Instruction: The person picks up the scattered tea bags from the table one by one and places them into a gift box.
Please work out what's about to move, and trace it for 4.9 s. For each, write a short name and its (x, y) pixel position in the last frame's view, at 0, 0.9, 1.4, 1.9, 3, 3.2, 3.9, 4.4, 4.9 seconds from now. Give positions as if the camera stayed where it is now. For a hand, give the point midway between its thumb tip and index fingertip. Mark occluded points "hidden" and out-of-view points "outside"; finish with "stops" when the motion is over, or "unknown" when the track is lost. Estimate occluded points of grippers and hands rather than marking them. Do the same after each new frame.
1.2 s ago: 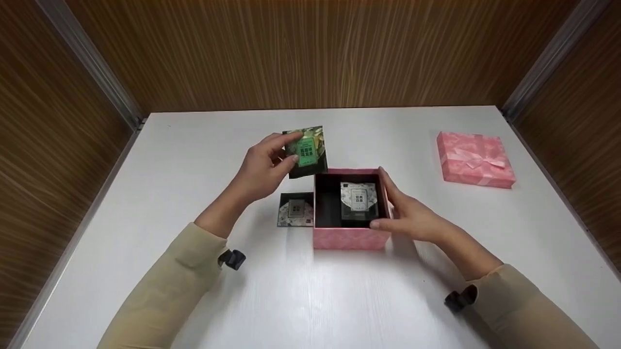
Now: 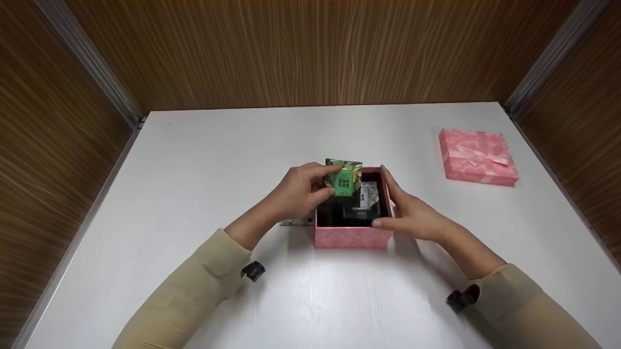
green tea bag: (343, 181) (358, 192) (359, 195) stops
left hand: (344, 177) (362, 188) (361, 199) (366, 197) (336, 158) (310, 162) (297, 196) (299, 200) (300, 200)

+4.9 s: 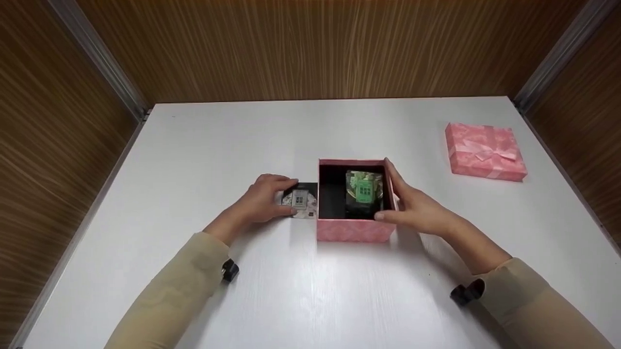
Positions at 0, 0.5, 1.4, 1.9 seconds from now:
white and black tea bag: (299, 200) (299, 200) (294, 163) (318, 149)
left hand: (303, 193) (303, 193) (294, 158) (312, 146)

